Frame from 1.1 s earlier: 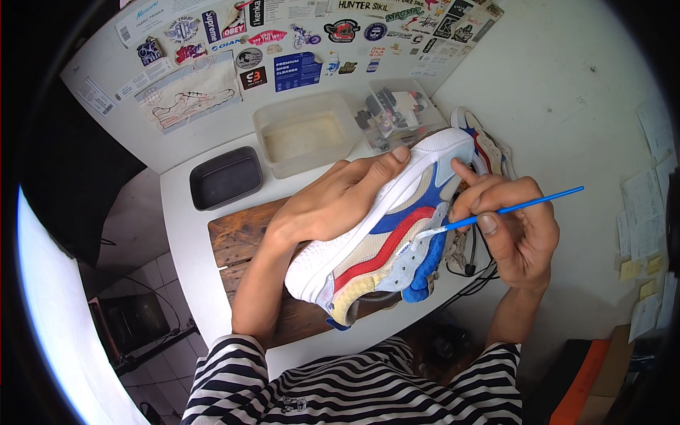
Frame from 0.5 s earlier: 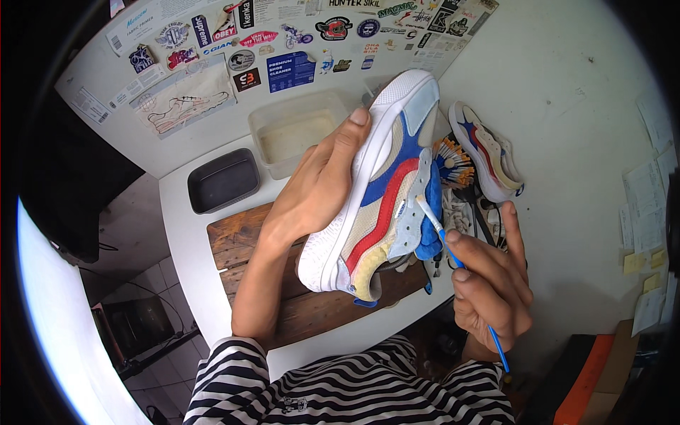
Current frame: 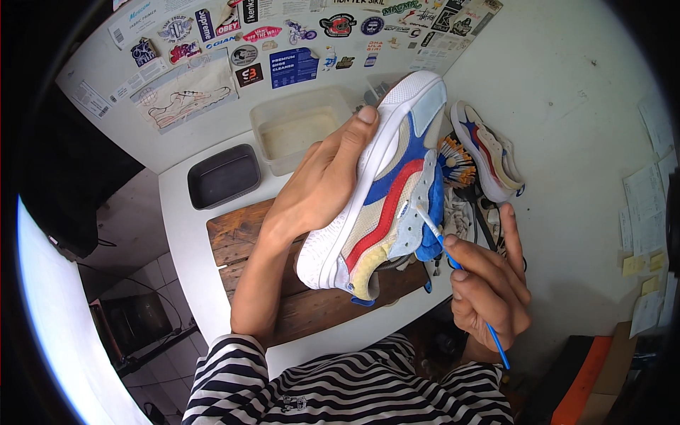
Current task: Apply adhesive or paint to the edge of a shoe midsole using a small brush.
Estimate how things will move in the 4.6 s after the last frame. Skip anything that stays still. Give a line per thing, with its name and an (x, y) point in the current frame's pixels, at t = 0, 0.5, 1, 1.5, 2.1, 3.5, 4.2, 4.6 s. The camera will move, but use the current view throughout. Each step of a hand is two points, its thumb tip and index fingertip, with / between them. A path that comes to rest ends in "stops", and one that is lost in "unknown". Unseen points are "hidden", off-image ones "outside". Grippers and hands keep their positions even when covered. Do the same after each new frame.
white sneaker with red and blue panels: (380, 193) (387, 205) (388, 208) (391, 211) (392, 213) (428, 218) (442, 295) (346, 164)
small blue paintbrush: (465, 279) (475, 275) (482, 280) (486, 279) (497, 265) (525, 245) (513, 199) (523, 158)
left hand: (362, 110)/(360, 123) (385, 123)/(382, 131) (389, 128)/(383, 148) (394, 131)/(386, 151) (396, 135)/(387, 156) (343, 291)/(372, 203) (380, 378)/(405, 305) (356, 303)/(343, 204)
right hand: (459, 269)/(467, 268) (466, 271)/(471, 259) (468, 273)/(473, 262) (469, 267)/(476, 256) (482, 255)/(485, 248) (533, 261)/(531, 233) (533, 223)/(515, 194) (521, 166)/(521, 139)

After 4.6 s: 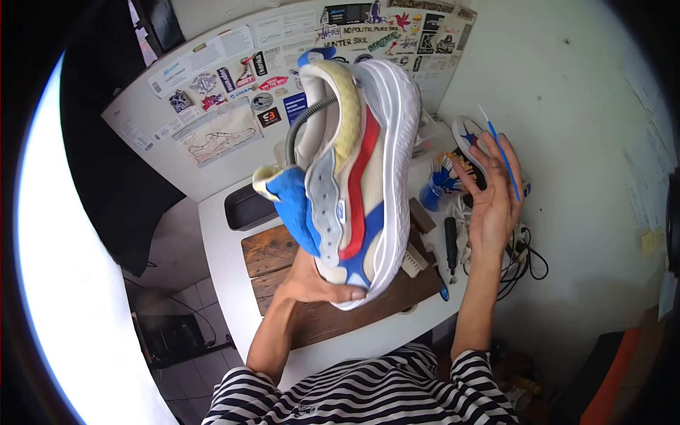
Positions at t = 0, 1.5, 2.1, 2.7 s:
white sneaker with red and blue panels: (345, 183) (315, 111) (356, 110) (384, 123)
small blue paintbrush: (503, 154) (485, 174) (442, 98) (451, 142)
left hand: (359, 297)/(349, 216) (299, 170)/(311, 128) (250, 169)/(338, 118) (289, 138)/(352, 114)
right hand: (500, 161)/(499, 137) (484, 183)/(483, 159) (451, 116)/(447, 90) (452, 134)/(446, 114)

